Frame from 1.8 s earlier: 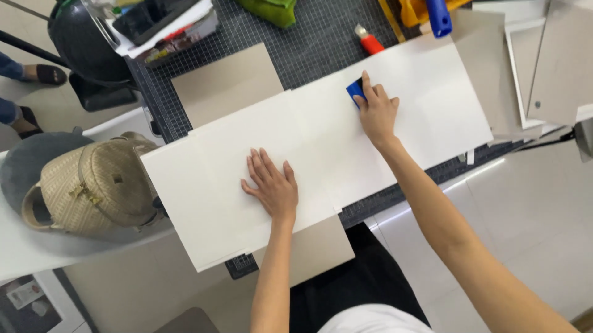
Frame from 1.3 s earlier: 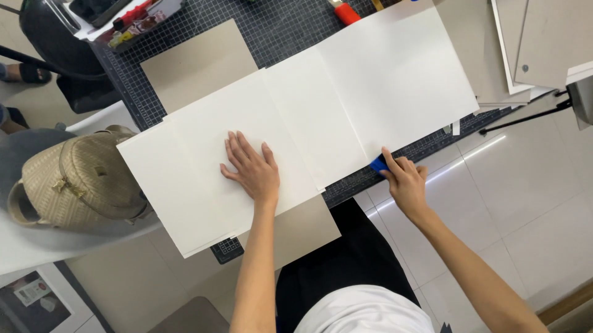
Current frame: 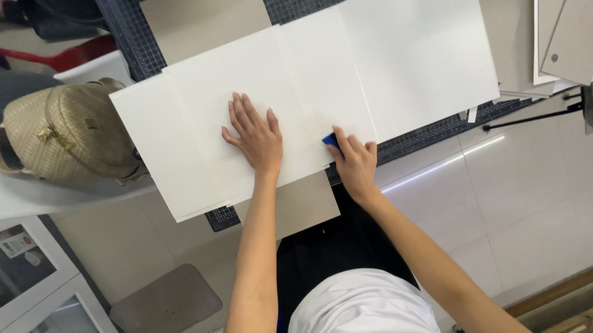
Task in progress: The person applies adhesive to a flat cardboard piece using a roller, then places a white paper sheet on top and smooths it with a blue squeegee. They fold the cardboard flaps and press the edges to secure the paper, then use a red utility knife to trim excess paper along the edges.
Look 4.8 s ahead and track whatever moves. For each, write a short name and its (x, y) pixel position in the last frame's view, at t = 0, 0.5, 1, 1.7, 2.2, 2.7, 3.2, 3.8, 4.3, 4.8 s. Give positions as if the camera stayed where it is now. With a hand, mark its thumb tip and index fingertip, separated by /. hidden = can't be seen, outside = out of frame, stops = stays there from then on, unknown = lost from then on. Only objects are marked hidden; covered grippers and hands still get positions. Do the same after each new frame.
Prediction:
blue squeegee: (333, 142) (339, 140) (331, 147) (330, 144) (321, 135) (291, 48) (277, 11) (280, 34) (310, 57) (340, 148)
right hand: (330, 140)/(336, 122) (334, 142)/(345, 123) (325, 149)/(319, 139) (327, 147)/(321, 133) (319, 136)/(314, 120) (289, 54)/(281, 33) (274, 13)/outside (281, 41)/(269, 22) (305, 66)/(291, 64) (338, 160)/(322, 156)

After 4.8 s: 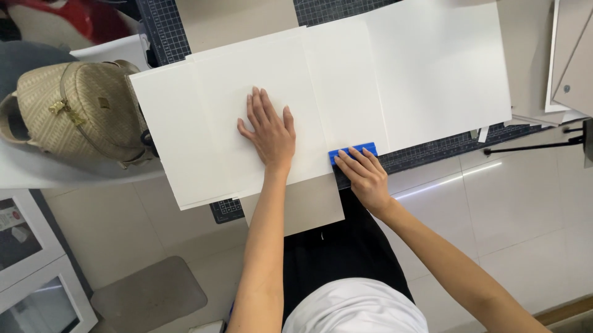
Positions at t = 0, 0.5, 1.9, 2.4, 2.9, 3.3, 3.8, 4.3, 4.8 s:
blue squeegee: (353, 154) (363, 172) (325, 121) (348, 117) (330, 120) (329, 132) (326, 142) (351, 155) (351, 169)
right hand: (350, 165)/(334, 159) (360, 178)/(346, 175) (342, 137)/(345, 138) (351, 112)/(339, 103) (331, 121)/(323, 119) (323, 138)/(322, 145) (323, 143)/(320, 140) (340, 148)/(350, 143) (345, 155)/(353, 151)

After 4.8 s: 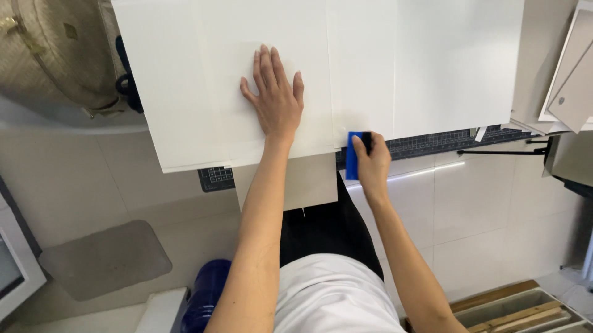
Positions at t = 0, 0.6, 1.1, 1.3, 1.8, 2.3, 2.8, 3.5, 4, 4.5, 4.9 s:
blue squeegee: (357, 154) (341, 24) outside (337, 106) (371, 129) outside outside outside outside (374, 4) (401, 139)
right hand: (354, 138)/(362, 135) (338, 40)/(339, 14) (333, 18)/outside (336, 104)/(329, 89) (367, 125)/(360, 113) outside outside outside outside (377, 5)/outside (400, 154)/(388, 146)

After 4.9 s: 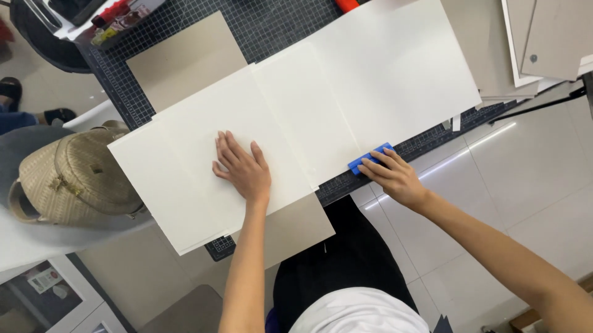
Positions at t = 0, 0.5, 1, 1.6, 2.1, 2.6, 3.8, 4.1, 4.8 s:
blue squeegee: (371, 158) (372, 163) (344, 175) (359, 146) (310, 178) (320, 175) (318, 188) (315, 176) (303, 154)
cardboard piece lined with white paper: (287, 128) (287, 128) (287, 128) (287, 128) (287, 128) (287, 128) (284, 136) (285, 133) (279, 139)
left hand: (253, 143)/(229, 133) (252, 143)/(229, 134) (254, 144)/(229, 133) (252, 143)/(228, 133) (250, 142)/(227, 133) (250, 143)/(226, 134) (209, 232)/(195, 225) (234, 233)/(219, 221) (270, 246)/(259, 241)
right hand: (375, 172)/(361, 168) (376, 175)/(361, 171) (346, 190)/(333, 185) (351, 153)/(370, 135) (308, 181)/(317, 168) (313, 178)/(326, 168) (308, 185)/(319, 162) (313, 179)/(321, 159) (300, 157)/(313, 135)

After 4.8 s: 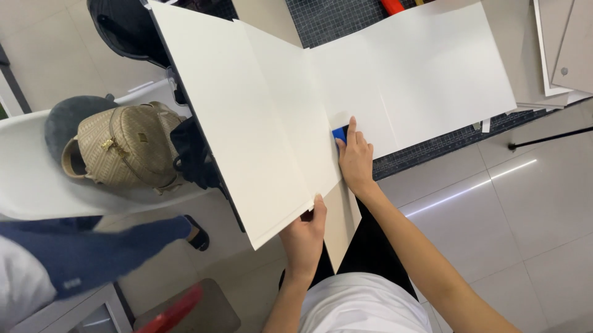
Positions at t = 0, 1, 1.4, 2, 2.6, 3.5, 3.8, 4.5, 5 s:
blue squeegee: (341, 137) (316, 70) (345, 148) (361, 146) (327, 112) (331, 35) (372, 140) (382, 158) (423, 133)
left hand: (317, 198)/(307, 194) (313, 194)/(311, 191) (316, 193)/(294, 177) (261, 208)/(236, 210) (310, 171)/(289, 155) stops
right hand: (338, 139)/(352, 120) (315, 73)/(328, 50) (342, 152)/(354, 130) (358, 154)/(363, 132) (335, 113)/(323, 100) (332, 49)/(328, 25) (376, 134)/(365, 125) (383, 164)/(376, 148) (414, 137)/(432, 121)

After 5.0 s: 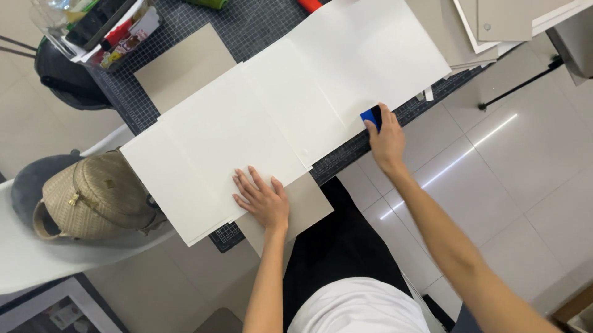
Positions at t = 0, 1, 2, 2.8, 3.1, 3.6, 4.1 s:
blue squeegee: (372, 117) (337, 165) (267, 18) (255, 86) (309, 163) (304, 157) (267, 5)
left hand: (273, 180)/(251, 168) (272, 182)/(251, 170) (270, 177)/(245, 165) (273, 179)/(250, 166) (273, 179)/(251, 167) (273, 180)/(251, 169) (297, 235)/(295, 209)
right hand: (365, 123)/(377, 105) (336, 166)/(351, 147) (276, 28)/(261, 11) (260, 94)/(248, 79) (312, 168)/(299, 158) (308, 165)/(295, 151) (275, 26)/outside

